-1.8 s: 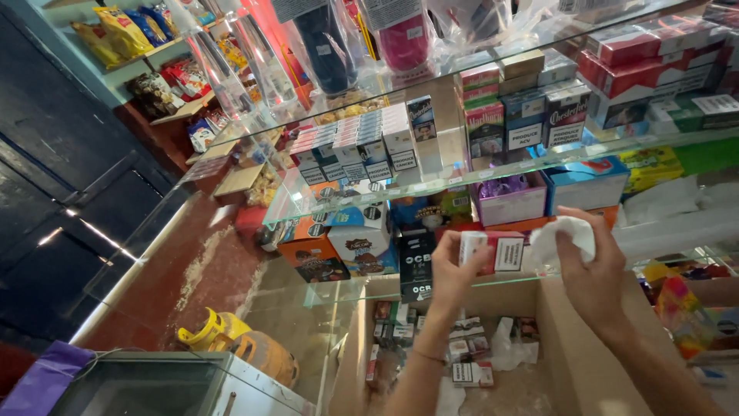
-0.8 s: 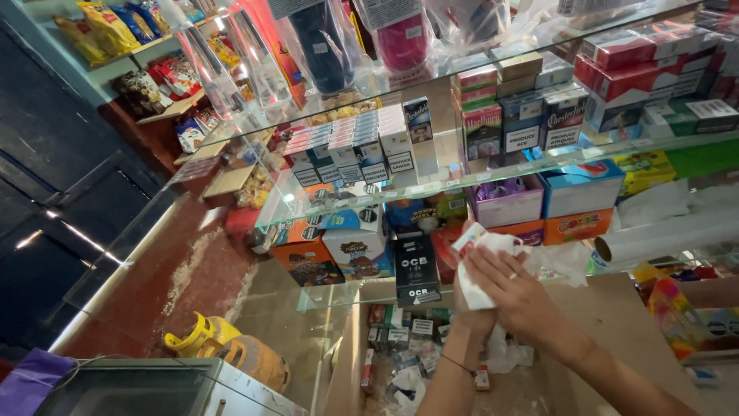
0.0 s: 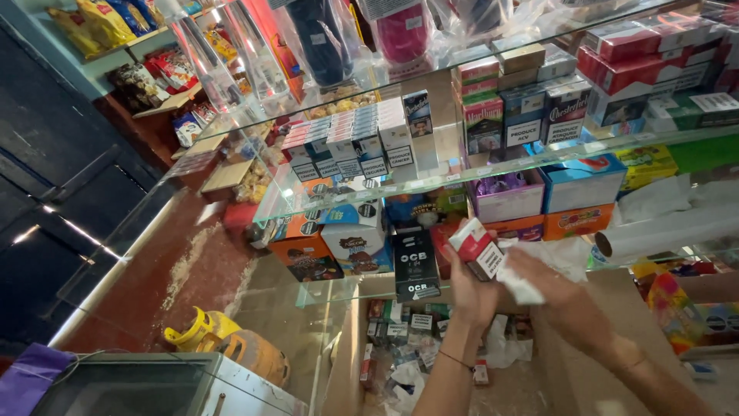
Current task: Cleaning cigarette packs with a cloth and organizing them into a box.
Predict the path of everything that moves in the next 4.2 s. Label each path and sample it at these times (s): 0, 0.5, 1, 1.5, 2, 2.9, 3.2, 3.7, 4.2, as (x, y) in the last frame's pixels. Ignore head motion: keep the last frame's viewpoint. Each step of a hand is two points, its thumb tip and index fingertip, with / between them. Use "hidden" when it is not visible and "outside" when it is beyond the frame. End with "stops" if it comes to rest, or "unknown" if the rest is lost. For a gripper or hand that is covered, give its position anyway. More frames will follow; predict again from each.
red and white cigarette pack: (477, 248) (468, 242) (471, 246) (466, 245) (471, 244) (494, 255) (502, 259) (487, 259) (472, 258)
white wiping cloth: (520, 281) (487, 255) (513, 266) (495, 242) (500, 251) (508, 237) (535, 225) (481, 250) (513, 268)
left hand: (448, 247)/(478, 226) (459, 243)/(482, 232) (453, 244)/(465, 235) (451, 250)/(488, 235) (452, 245)/(488, 230) (470, 237)/(501, 243) (473, 243)/(497, 244) (457, 247)/(483, 234) (444, 244)/(469, 233)
right hand: (531, 287)/(510, 260) (503, 282)/(484, 250) (544, 300)/(513, 256) (479, 283)/(476, 245) (491, 296)/(481, 257) (480, 269)/(473, 246) (516, 242)/(503, 228) (497, 284)/(472, 257) (526, 294)/(514, 266)

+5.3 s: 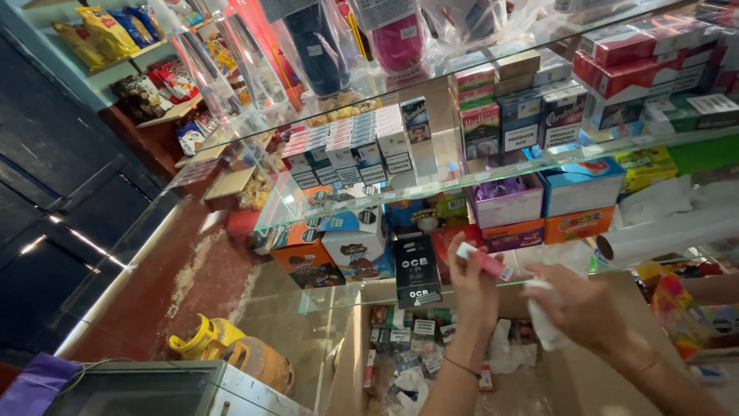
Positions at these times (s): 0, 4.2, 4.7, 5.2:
white wiping cloth: (540, 312) hidden hidden (695, 216)
left hand: (475, 251)/(466, 236) (497, 249)/(510, 239) (499, 250)/(512, 241) (518, 295)/(523, 302)

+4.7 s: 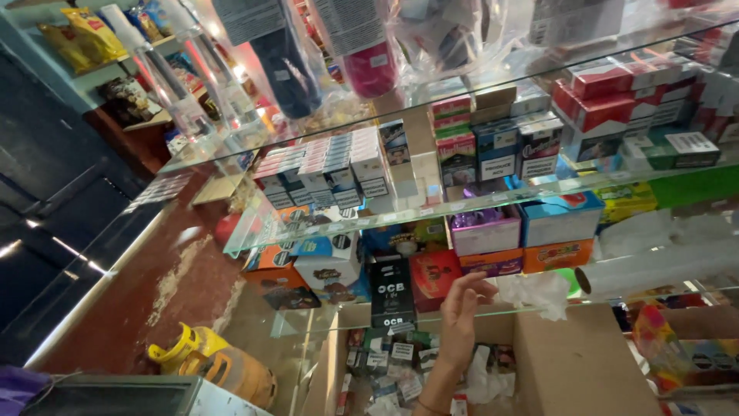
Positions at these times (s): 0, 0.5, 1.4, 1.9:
white wiping cloth: hidden (672, 261) (566, 351) (553, 294)
left hand: (472, 287)/(487, 276) (492, 332)/(498, 339) (499, 379)/(496, 365) (445, 293)/(472, 273)

